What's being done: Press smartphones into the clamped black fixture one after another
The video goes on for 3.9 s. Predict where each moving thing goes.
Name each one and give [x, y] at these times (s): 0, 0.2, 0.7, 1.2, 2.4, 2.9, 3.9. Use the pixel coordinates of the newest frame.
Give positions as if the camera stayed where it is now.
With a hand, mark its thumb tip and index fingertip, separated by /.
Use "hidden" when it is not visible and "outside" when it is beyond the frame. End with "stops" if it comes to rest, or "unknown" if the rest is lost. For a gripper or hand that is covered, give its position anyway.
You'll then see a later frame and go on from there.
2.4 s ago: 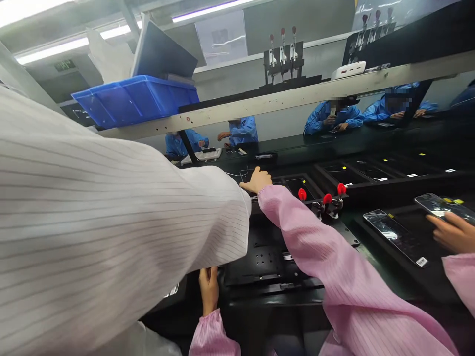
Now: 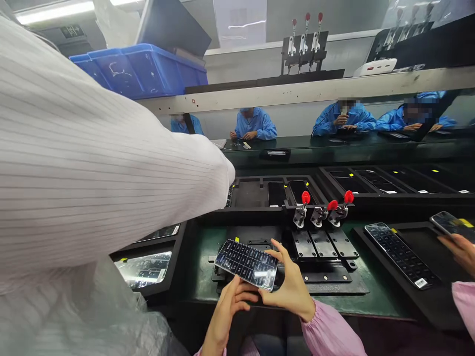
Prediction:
smartphone with yellow sticker: [246, 264] [247, 263] [246, 261] [245, 259] [262, 258] [261, 258] [271, 255]
black sliding fixture plate: [227, 273] [227, 273] [227, 273] [227, 273] [227, 273] [227, 273] [276, 258]
left hand: [238, 274]/[252, 278] [220, 275]/[232, 283] [209, 262]/[210, 257] [224, 240]/[226, 234] [247, 241]/[247, 249] [242, 242]/[246, 230] [266, 265]/[257, 246]
right hand: [267, 290]/[273, 242] [267, 281]/[270, 239] [271, 275]/[264, 236] [268, 272]/[267, 238] [284, 267]/[282, 245] [270, 265]/[266, 246] [274, 269]/[277, 253]

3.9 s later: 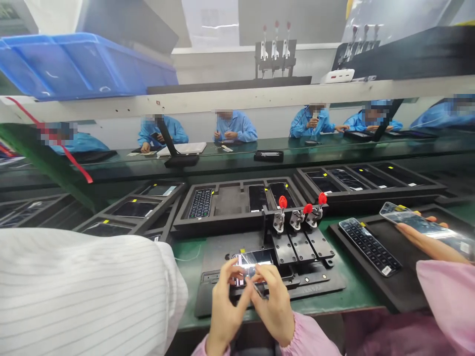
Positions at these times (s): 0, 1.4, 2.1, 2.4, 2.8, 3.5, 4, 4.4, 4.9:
red-handled toggle clamp: [281, 215] [279, 225] stops
left hand: [246, 279]/[237, 258] [239, 269]/[242, 275] [235, 270]/[236, 278] [235, 271]/[237, 277] [235, 270]/[236, 277] [234, 268]/[236, 274] [234, 266]/[237, 273] stops
right hand: [254, 283]/[256, 266] [279, 262]/[281, 239] [309, 282]/[304, 271] [307, 281]/[303, 274] [307, 284]/[303, 277] [310, 285]/[306, 278] [311, 284]/[307, 277] stops

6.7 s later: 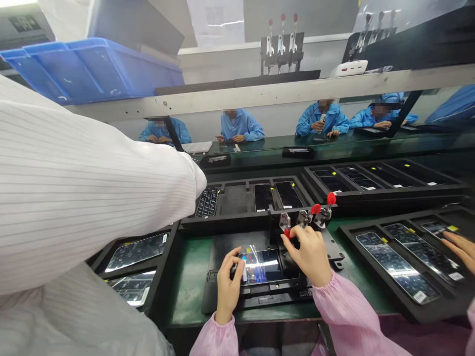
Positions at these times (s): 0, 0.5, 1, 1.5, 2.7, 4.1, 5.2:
smartphone with yellow sticker: [263, 266] [265, 266] [289, 264] [288, 266] [281, 263] stops
red-handled toggle clamp: [286, 225] [286, 214] stops
black sliding fixture plate: [264, 282] [268, 281] [291, 279] [291, 281] [287, 279] stops
left hand: [242, 261]/[243, 269] [246, 260]/[247, 268] [263, 255]/[264, 263] [257, 254]/[259, 258] [258, 260]/[262, 261] [258, 259]/[264, 259] unknown
right hand: [285, 235]/[292, 239] [319, 225]/[320, 229] [336, 222]/[335, 216] [340, 276]/[339, 273] [301, 248]/[303, 230] [332, 254]/[327, 248] [332, 249]/[328, 244]

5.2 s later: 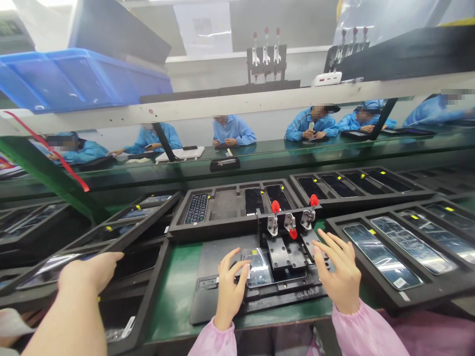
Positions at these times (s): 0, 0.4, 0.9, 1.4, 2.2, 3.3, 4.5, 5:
smartphone with yellow sticker: [269, 268] [269, 268] [269, 267] [272, 268] [285, 268] stops
red-handled toggle clamp: [310, 212] [310, 212] [310, 212] [310, 212] [310, 212] [308, 223] stops
black sliding fixture plate: [275, 283] [275, 283] [275, 283] [275, 283] [291, 282] stops
right hand: [316, 251]/[312, 245] [315, 246]/[313, 240] [311, 223]/[317, 206] [293, 233]/[294, 218] [325, 221]/[326, 218] [318, 245]/[318, 229] [321, 239]/[322, 229] [316, 237]/[320, 227]

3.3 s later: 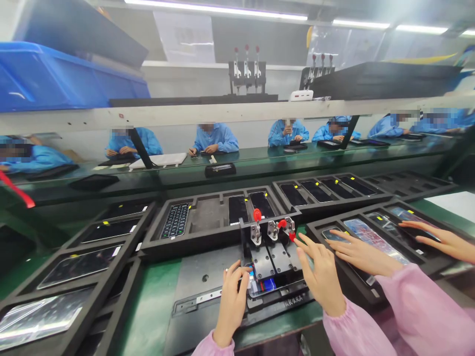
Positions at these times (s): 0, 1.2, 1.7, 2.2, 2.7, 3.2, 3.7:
smartphone with yellow sticker: [271, 280] [270, 279] [271, 280] [270, 280] [270, 280] [270, 281] [261, 280]
red-handled toggle clamp: [289, 230] [290, 229] [290, 229] [290, 229] [290, 229] [291, 229] [290, 219]
black sliding fixture plate: [276, 294] [276, 294] [276, 294] [276, 294] [276, 294] [276, 294] [266, 296]
left hand: [248, 273]/[253, 275] [259, 297]/[248, 264] [261, 317]/[246, 261] [260, 320]/[247, 260] [261, 321]/[249, 260] [258, 314]/[250, 260] [241, 319]/[240, 266]
right hand: [299, 252]/[299, 236] [302, 246]/[302, 236] [298, 244]/[301, 234] [296, 243]/[298, 234] [294, 243]/[298, 232] [292, 239]/[298, 227] [325, 247]/[316, 249]

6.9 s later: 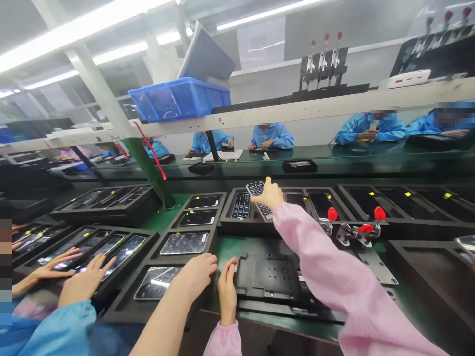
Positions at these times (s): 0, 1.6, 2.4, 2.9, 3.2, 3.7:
smartphone with yellow sticker: [298, 202] [255, 206] [242, 261] [266, 273] stops
left hand: [219, 266]/[214, 273] [231, 270]/[237, 266] [226, 254]/[228, 243] [247, 264]/[245, 257] [247, 270]/[245, 260] [246, 260]/[246, 249]
right hand: [253, 197]/[268, 182] [244, 200]/[256, 179] [257, 277]/[248, 240] [286, 294]/[291, 249] [287, 295]/[289, 250] [285, 287]/[293, 256]

